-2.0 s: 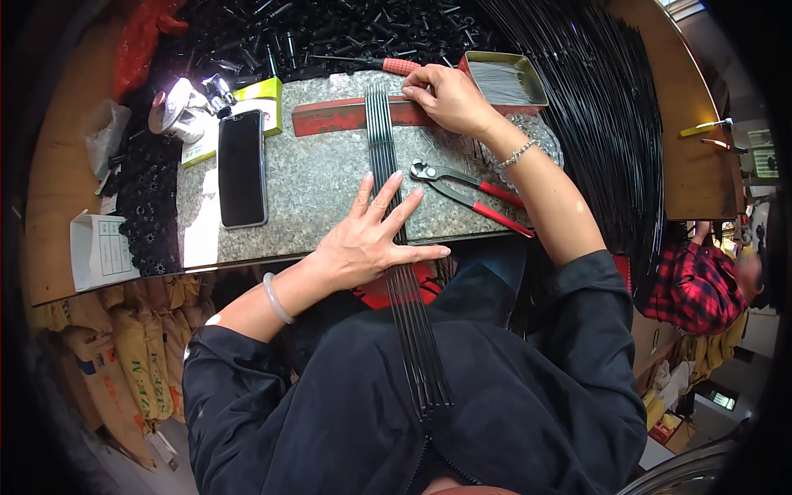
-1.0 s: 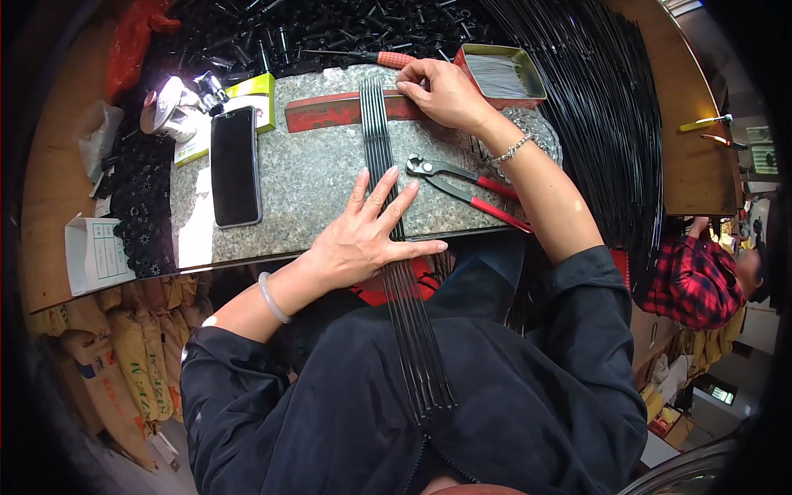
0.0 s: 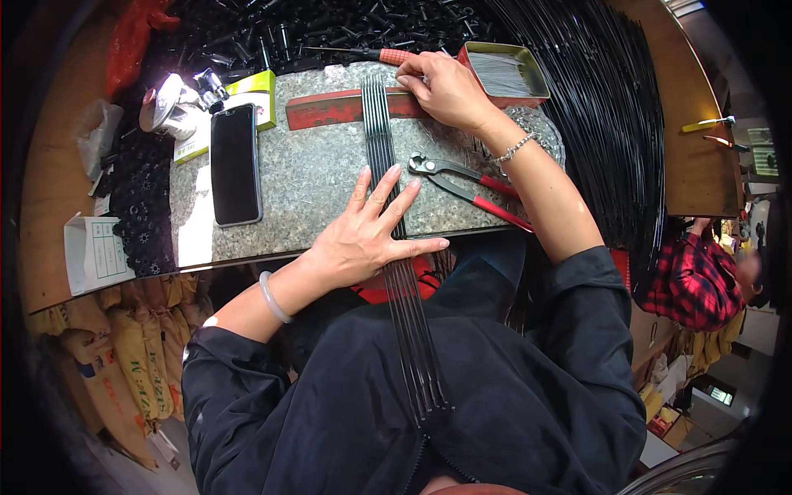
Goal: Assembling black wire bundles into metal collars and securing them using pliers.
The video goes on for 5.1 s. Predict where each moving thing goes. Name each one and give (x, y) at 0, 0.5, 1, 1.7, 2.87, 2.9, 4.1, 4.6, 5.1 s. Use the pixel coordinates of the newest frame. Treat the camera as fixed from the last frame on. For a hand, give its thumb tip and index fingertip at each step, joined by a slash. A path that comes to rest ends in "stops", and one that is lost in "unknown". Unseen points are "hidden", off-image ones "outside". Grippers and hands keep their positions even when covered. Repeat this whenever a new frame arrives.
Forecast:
right hand: (403, 77)/(405, 72) (420, 57)/(423, 58) (412, 65)/(417, 66) (398, 80)/(401, 78) (390, 78)/(394, 74) (389, 78)/(394, 74) (397, 75)/(411, 82) (397, 76)/(409, 82) (394, 79)/(397, 80)

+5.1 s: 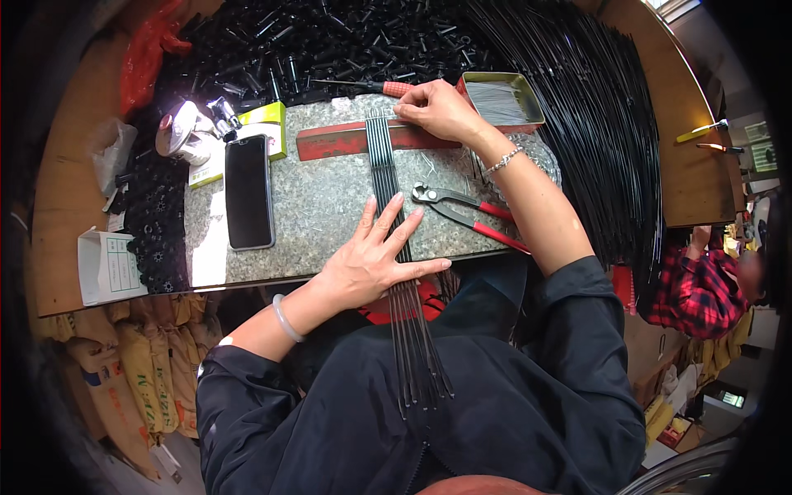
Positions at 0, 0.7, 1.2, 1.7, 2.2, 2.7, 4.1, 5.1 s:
bundle of black umbrella ribs: (403, 286) (403, 285) (401, 284) (395, 243) (400, 252) (409, 273) (418, 267) (412, 260)
thin silver tie wire: hidden hidden hidden hidden hidden hidden (482, 346) (469, 357)
left hand: (411, 275)/(449, 261) (404, 265)/(451, 258) (404, 264)/(450, 258) (406, 274)/(452, 260) (438, 343)/(457, 282) (450, 341)/(476, 304) (451, 337)/(462, 306) (449, 344)/(455, 312)
right hand: (396, 109)/(399, 110) (387, 105)/(385, 104) (378, 105)/(374, 106) (498, 105)/(498, 97) (487, 93)/(488, 91) (527, 185)/(523, 183) (506, 343)/(514, 351) (491, 357)/(493, 356)

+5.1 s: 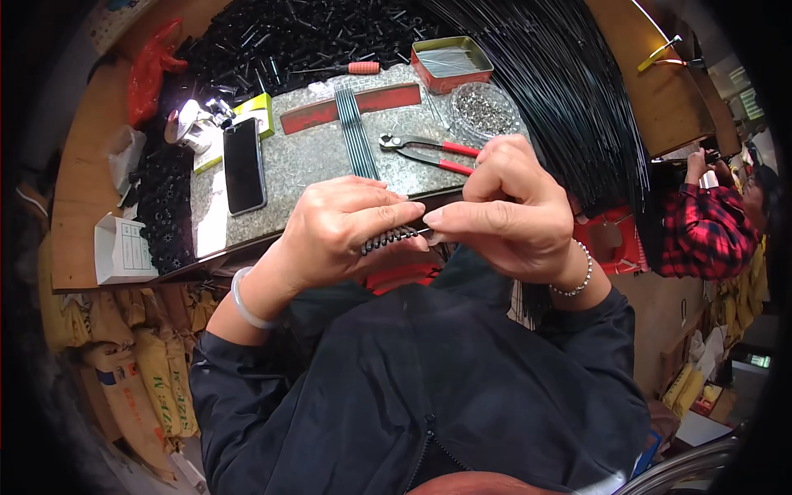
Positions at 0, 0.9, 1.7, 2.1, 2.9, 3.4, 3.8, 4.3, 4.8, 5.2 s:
bundle of black umbrella ribs: (363, 163) (359, 158) (512, 268) (383, 236) (414, 253) (422, 315) (418, 309) (423, 317) (426, 303) (426, 304)
thin silver tie wire: hidden hidden (698, 285) (629, 267) (437, 230) (414, 217) (420, 217) (410, 220) stops
thin silver tie wire: (418, 233) (400, 233) (342, 278) (365, 244) (417, 168) (392, 209) (412, 207) (393, 215) stops
left hand: (412, 245)/(412, 211) (395, 246)/(416, 188) (418, 261)/(419, 242) (340, 237)/(332, 212) (427, 235)/(436, 166) (339, 231)/(357, 177) (395, 215)/(400, 207) (332, 132)/(332, 107) (269, 77)/(277, 69) (318, 58)/(306, 52)
right hand: (448, 241)/(436, 219) (470, 280)/(494, 122) (636, 257)/(609, 261) (380, 252)/(385, 216) (406, 291)/(381, 273) (406, 237)/(385, 256) (396, 238)/(386, 261) (404, 241)/(394, 234) (405, 241)/(397, 237) (402, 239)/(397, 240)

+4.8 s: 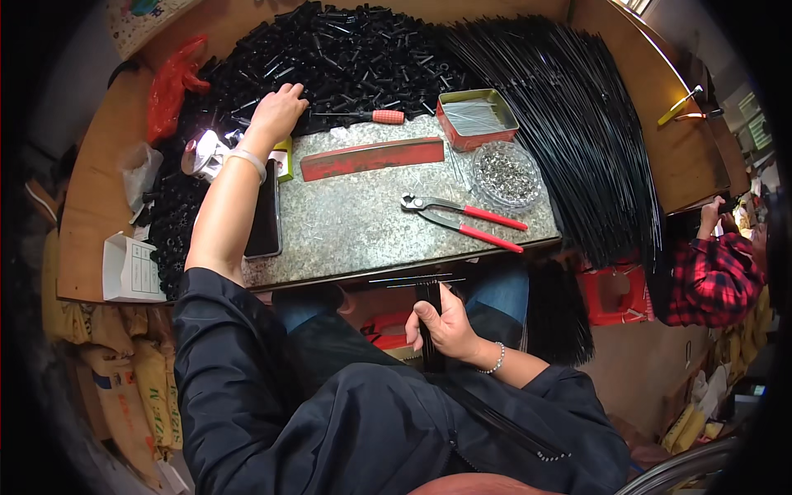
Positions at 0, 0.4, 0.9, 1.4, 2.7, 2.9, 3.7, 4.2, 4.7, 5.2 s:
bundle of black umbrella ribs: (434, 365) (434, 366) (437, 371) (435, 379) (434, 384) stops
thin silver tie wire: (412, 278) (408, 276) (409, 282) (415, 276) (419, 285) (418, 287) (424, 288) stops
black plastic runner collar with flared tube: hidden hidden (322, 91) (315, 229) (338, 282) (339, 283) (356, 276) (362, 277) (363, 296) (359, 308)
short black plastic notched collar: hidden hidden hidden (343, 229) (361, 277) (365, 278) (384, 273) (401, 275) (405, 287) (399, 284)
left hand: (289, 115)/(299, 107) (340, 100)/(328, 92) (333, 93)/(321, 90) (348, 228)/(351, 222) (360, 278)/(381, 267) (360, 282)/(383, 272) (376, 273)/(393, 273) (396, 277)/(411, 275) (397, 287)/(414, 285) (370, 298)/(403, 274)
right hand: (418, 305)/(410, 298) (416, 303)/(410, 301) (415, 309)/(409, 303) (424, 305)/(418, 304) (419, 315)/(412, 315) (418, 318)/(411, 317) (419, 318)/(407, 310) (417, 319)/(402, 309) (416, 324)/(401, 314) (411, 321)/(398, 307)

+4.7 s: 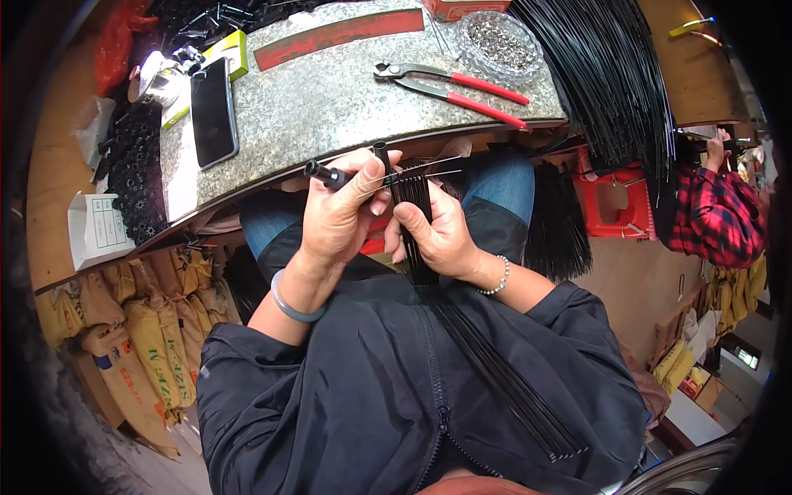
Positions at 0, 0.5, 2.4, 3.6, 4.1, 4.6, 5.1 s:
thin silver tie wire: (415, 177) (411, 174) (406, 164) (405, 164) (405, 162) (412, 160) hidden
thin silver tie wire: (418, 167) (414, 163) (405, 155) stops
black plastic runner collar with flared tube: (330, 177) (327, 193) (330, 173) (327, 210) (289, 144) (373, 110) (376, 120)
left hand: (372, 159)/(396, 159) (339, 175)/(382, 149) (370, 180)/(374, 172) (365, 179)/(357, 176) (295, 131)/(295, 110) (364, 106)/(395, 106) (376, 121)/(393, 107)
right hand: (401, 207)/(382, 198) (395, 205)/(377, 191) (415, 179)/(371, 223) (412, 173)/(391, 230) stops

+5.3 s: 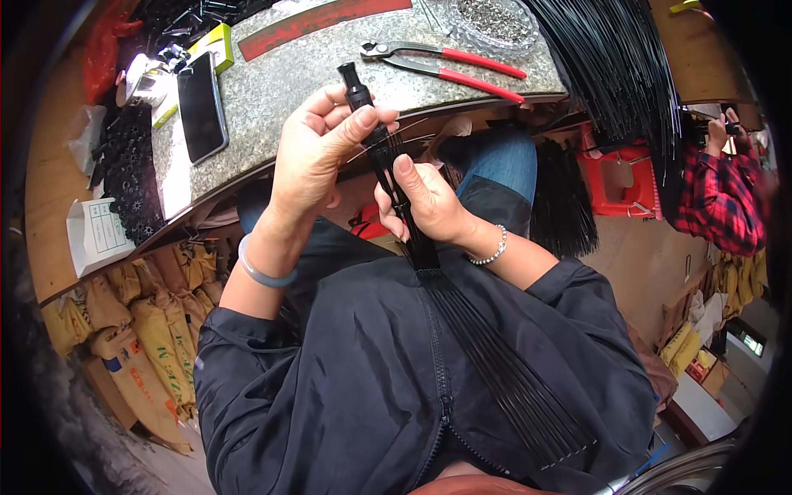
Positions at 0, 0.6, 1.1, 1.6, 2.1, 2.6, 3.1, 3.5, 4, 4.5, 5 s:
bundle of black umbrella ribs: (431, 274) (430, 271) (429, 271) (429, 272) (428, 267) (442, 307) (396, 176) (388, 184) (314, 133) (337, 158) (346, 184)
thin silver tie wire: (389, 140) (386, 147) (389, 147) (391, 147) (402, 134) (426, 195) (402, 162) (383, 137) (361, 109) (356, 113) (350, 117)
black plastic runner collar with flared tube: (360, 100) (358, 108) (362, 114) (369, 117) (373, 115) (383, 220) (342, 67) (372, 44) (319, 75) (325, 74) (327, 75)
left hand: (364, 107)/(376, 93) (362, 124)/(380, 120) (366, 135)/(382, 131) (387, 168)/(388, 118) (382, 168)/(395, 128) (387, 249)/(389, 211) (317, 96)/(366, 82) (387, 135)/(354, 68) (321, 109)/(323, 94) (331, 118)/(319, 93) (332, 120)/(322, 94)

